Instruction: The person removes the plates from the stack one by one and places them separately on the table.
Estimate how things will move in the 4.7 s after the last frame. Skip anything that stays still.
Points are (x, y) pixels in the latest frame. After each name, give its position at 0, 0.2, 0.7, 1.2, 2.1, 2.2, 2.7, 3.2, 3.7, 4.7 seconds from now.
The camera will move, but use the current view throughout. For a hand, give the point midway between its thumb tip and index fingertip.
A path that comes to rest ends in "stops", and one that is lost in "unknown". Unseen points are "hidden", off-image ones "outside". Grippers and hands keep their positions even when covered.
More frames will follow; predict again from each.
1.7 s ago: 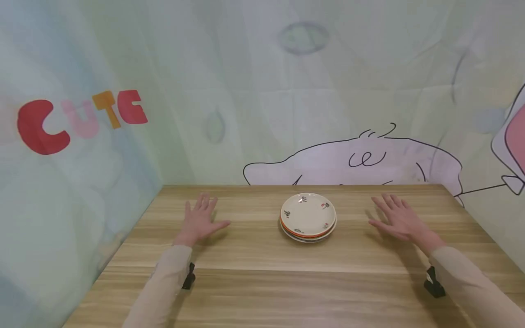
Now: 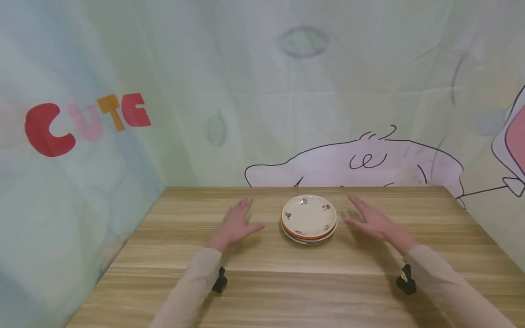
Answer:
cream plate with small floral motifs: (309, 215) (309, 215) (309, 215) (309, 215) (311, 214) (312, 214) (318, 216) (321, 214) (327, 210) (343, 202)
left hand: (249, 210) (252, 210) (261, 213) (271, 214) (283, 218) stops

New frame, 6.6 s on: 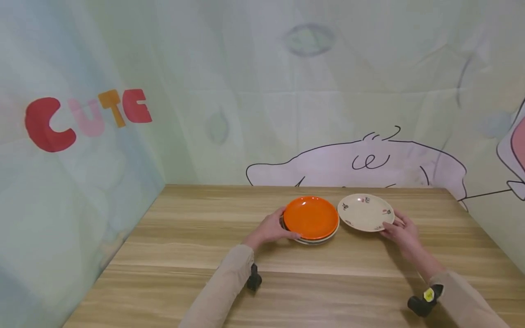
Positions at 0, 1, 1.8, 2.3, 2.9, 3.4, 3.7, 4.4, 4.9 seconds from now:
right hand: (376, 215) (376, 222) (379, 212) (345, 203) (325, 204) (321, 207) (322, 209) stops

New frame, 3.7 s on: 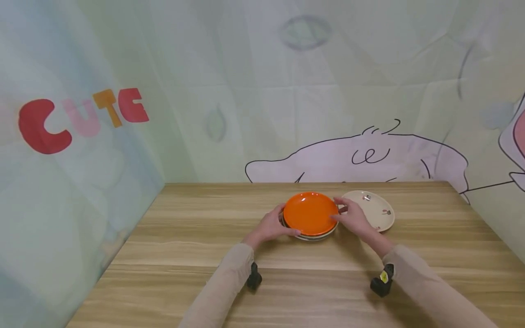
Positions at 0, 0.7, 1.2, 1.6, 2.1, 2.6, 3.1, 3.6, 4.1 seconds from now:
orange plate: (311, 213) (311, 213) (312, 213) (313, 213) (318, 214) (320, 213) (322, 211) (328, 209) (344, 206)
right hand: (321, 206) (323, 210) (323, 209) (325, 208) (330, 207) (333, 207) (335, 208) (342, 208) (357, 207)

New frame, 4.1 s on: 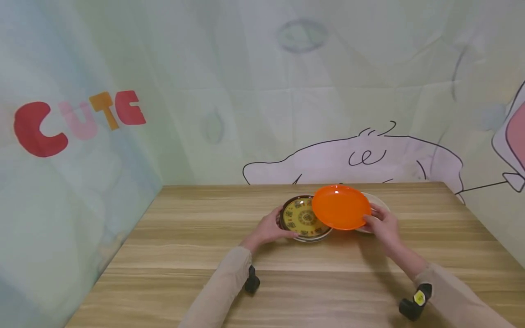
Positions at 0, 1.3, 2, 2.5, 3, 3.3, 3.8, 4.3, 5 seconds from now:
orange plate: (341, 207) (402, 210) (415, 212) (424, 212) (426, 213) (424, 212) stops
right hand: (354, 208) (416, 216) (430, 220) (437, 224) (440, 225) (437, 224) (434, 222) (434, 221) (436, 226)

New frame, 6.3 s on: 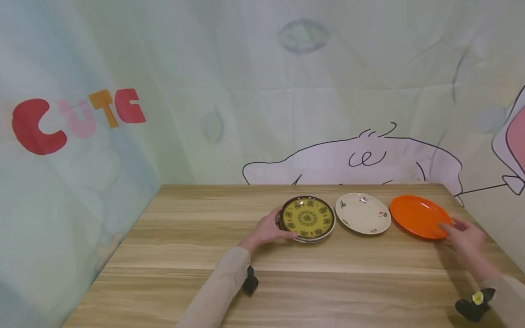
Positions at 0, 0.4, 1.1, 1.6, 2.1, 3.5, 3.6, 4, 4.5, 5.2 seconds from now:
yellow patterned plate with brown rim: (308, 218) (308, 218) (308, 218) (308, 218) (308, 218) (308, 216) (309, 216) (313, 216) (323, 215) (338, 223)
right hand: (436, 220) (411, 213) (369, 207) (343, 201) (325, 205) (314, 206) (315, 205) (319, 202) (327, 199) (338, 202)

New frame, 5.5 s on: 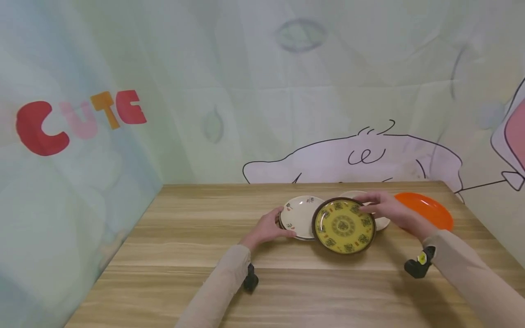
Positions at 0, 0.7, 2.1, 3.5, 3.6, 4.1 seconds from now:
yellow patterned plate with brown rim: (344, 225) (360, 242) (383, 267) stops
right hand: (344, 203) (357, 217) (374, 237) (373, 238) (372, 237) (359, 214)

